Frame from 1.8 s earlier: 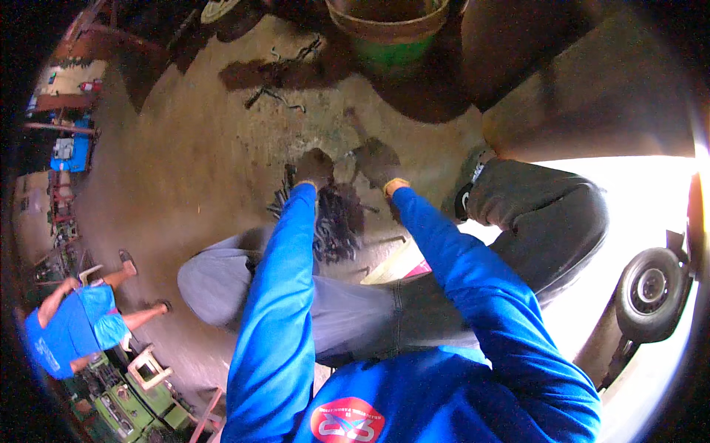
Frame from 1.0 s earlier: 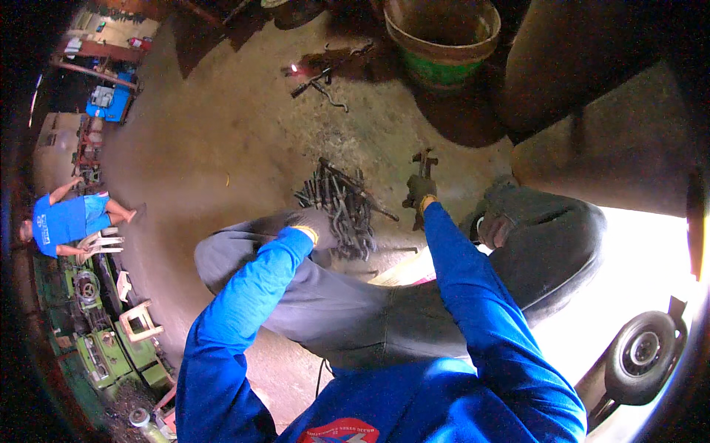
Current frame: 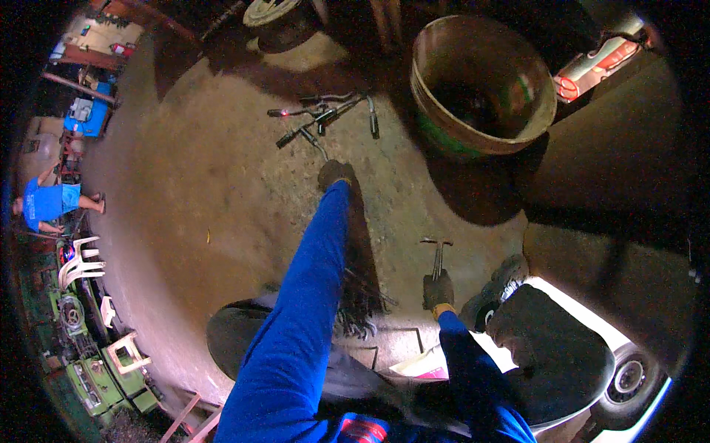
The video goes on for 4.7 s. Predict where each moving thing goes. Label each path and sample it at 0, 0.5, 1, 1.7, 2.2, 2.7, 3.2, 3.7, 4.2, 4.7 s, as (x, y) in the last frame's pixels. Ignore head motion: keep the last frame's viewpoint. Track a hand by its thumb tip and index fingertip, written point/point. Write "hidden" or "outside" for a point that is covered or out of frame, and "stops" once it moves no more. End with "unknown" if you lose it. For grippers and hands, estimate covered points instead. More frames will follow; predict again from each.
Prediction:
metal chipping hammer: (438, 259) (437, 251) (434, 244) (418, 249) (407, 244) (410, 240) (409, 238) (408, 235) (409, 237) (399, 239)
bent metal rod with socket end: (315, 144) (359, 191) (394, 241) (392, 243) (393, 239) (396, 239) (398, 239) (396, 239) (391, 237) (387, 245)
left hand: (345, 161)/(335, 168) (347, 190)/(335, 189) (379, 231)/(371, 223) (372, 231)/(372, 225) (376, 233)/(371, 228) (379, 232)/(374, 226) (380, 232)/(375, 228) (378, 233)/(373, 226) (368, 232)/(365, 226) (367, 236)/(365, 228)
right hand: (427, 274)/(433, 277) (425, 263)/(428, 270) (428, 254)/(435, 256) (417, 270)/(426, 259) (408, 258)/(413, 251) (406, 258)/(415, 248) (406, 257)/(413, 251) (406, 257)/(411, 250) (400, 261)/(407, 254) (398, 259)/(404, 255)

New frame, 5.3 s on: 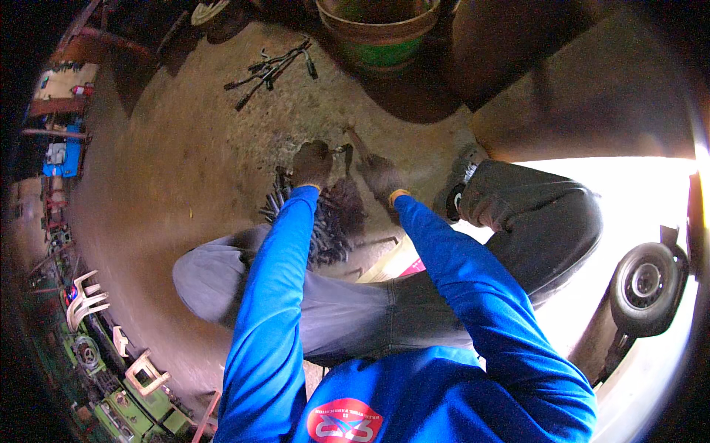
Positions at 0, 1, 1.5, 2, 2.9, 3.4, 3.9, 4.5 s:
metal chipping hammer: (358, 145) (349, 156) (355, 146) (361, 152) (359, 145) (358, 156) (368, 157) (358, 152)

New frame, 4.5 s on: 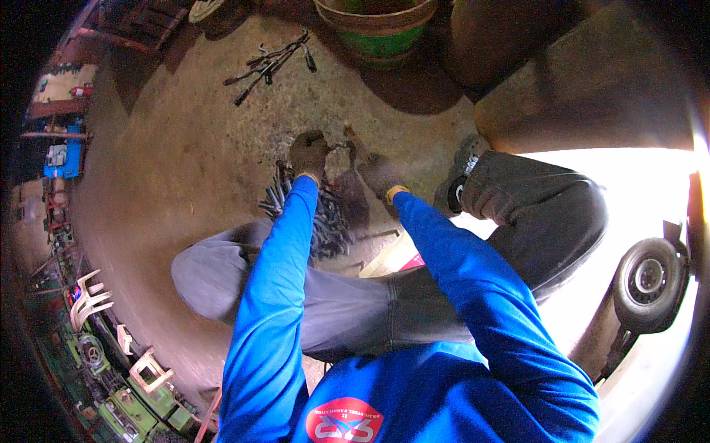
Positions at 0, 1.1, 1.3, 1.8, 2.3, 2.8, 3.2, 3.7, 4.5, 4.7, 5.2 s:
metal chipping hammer: (358, 145) (361, 148) (365, 152) (357, 151) (357, 154) (345, 156) (350, 163) (359, 159) stops
bent metal rod with socket end: (343, 146) (342, 150) (345, 152) (340, 154) (344, 153) (330, 158) (336, 160) (340, 155) stops
left hand: (322, 142)/(321, 134) (326, 150)/(324, 148) (328, 161)/(318, 159) (324, 165)/(316, 164) (329, 151)/(320, 158) (317, 165)/(308, 161) (325, 166)/(315, 163) (323, 160)/(316, 157) stops
right hand: (356, 166)/(367, 165) (359, 171)/(365, 166) (365, 170)/(372, 166) (355, 174)/(363, 173) (358, 171)/(366, 169) (347, 179)/(355, 178) (353, 177)/(361, 177) (361, 179)/(367, 178) (361, 179)/(370, 177) (360, 177)/(368, 174) (365, 179)/(373, 176)

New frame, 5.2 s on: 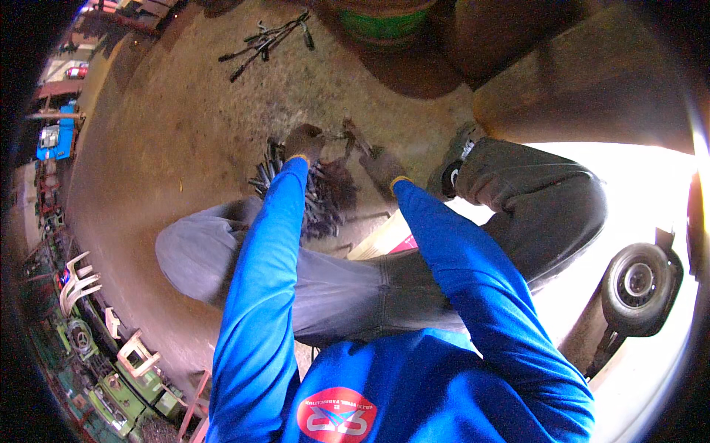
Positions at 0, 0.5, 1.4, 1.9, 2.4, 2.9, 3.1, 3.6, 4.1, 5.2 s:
metal chipping hammer: (358, 137) (356, 130) (364, 139) (368, 134) (367, 137) (370, 128) (368, 133) (372, 127) (347, 79) (373, 133)
bent metal rod with socket end: (338, 137) (338, 133) (344, 136) (348, 137) (345, 138) (346, 140) (348, 142) (294, 160) hidden hidden
bent metal rod with socket end: (307, 37) (307, 37) (307, 37) (307, 37) (307, 37) (307, 37) (307, 37) (307, 37) (307, 37) (355, 99)
left hand: (323, 137)/(317, 132) (320, 141)/(311, 138) (322, 144)/(321, 141) (331, 146)/(326, 142) (325, 149)/(318, 143) (325, 147)/(322, 145) (326, 149)/(323, 145) (304, 194)/(296, 180) (216, 140)/(204, 123) (288, 114)/(285, 102)
right hand: (360, 158)/(369, 156) (359, 155)/(366, 153) (367, 159)/(376, 153) (367, 161)/(371, 164) (366, 154)/(376, 150) (368, 158)/(373, 157) (370, 153)/(382, 150) (367, 147)/(373, 144) (342, 87)/(355, 75) (383, 157)/(382, 138)

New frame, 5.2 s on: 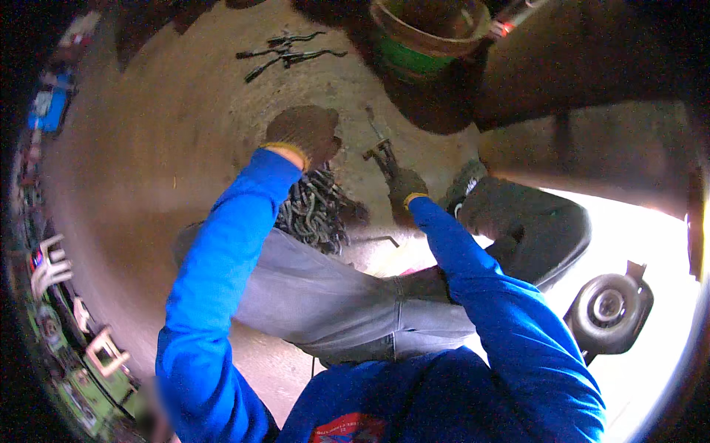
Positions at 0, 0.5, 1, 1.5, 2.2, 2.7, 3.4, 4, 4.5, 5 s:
metal chipping hammer: (384, 161) (374, 187) (373, 191) (380, 191) (377, 160) (368, 156) (366, 150) (363, 144) stops
bent metal rod with socket end: (375, 126) (368, 156) (367, 157) (362, 139) (353, 151) stops
left hand: (333, 139)/(327, 125) (344, 128)/(341, 125) (341, 136)/(341, 130) (339, 134)/(334, 128) (338, 153)/(334, 142) (338, 154)/(333, 143) (336, 148)/(331, 137) (330, 144)/(322, 142) stops
right hand: (391, 184)/(391, 166) (390, 200)/(381, 185) (382, 208)/(383, 200) (385, 201)/(392, 201) (377, 180)/(383, 177) (367, 175)/(371, 170) (363, 170)/(366, 169) stops

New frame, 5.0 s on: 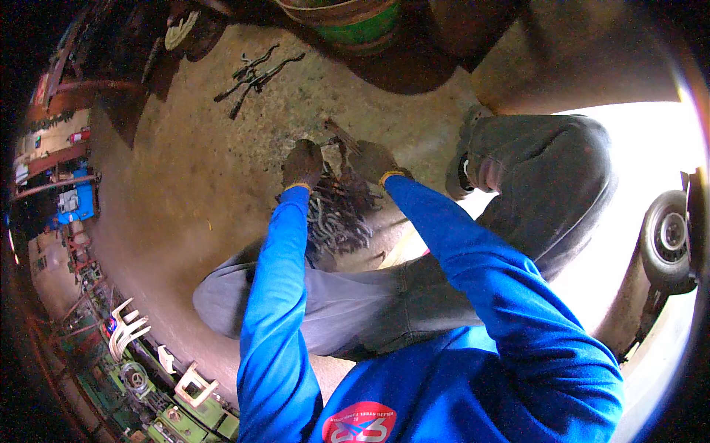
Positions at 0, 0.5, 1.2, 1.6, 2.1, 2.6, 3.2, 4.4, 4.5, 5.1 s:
metal chipping hammer: (343, 135) (342, 132) (352, 146) (348, 142) (344, 139) (342, 146) (349, 137) (346, 146) stops
left hand: (316, 146)/(308, 147) (316, 145)/(309, 144) (315, 147)/(309, 147) (315, 140)/(307, 135) (307, 144)/(299, 139) (308, 147)/(299, 140) (307, 155)/(306, 141) (312, 161)/(315, 159) stops
right hand: (349, 159)/(354, 154) (349, 164)/(352, 159) (362, 165)/(369, 160) (358, 161)/(363, 157) (353, 160)/(356, 154) (351, 160)/(357, 160) (355, 159)/(359, 156) (355, 167)/(362, 164) (353, 164)/(358, 163) (359, 165)/(365, 161)

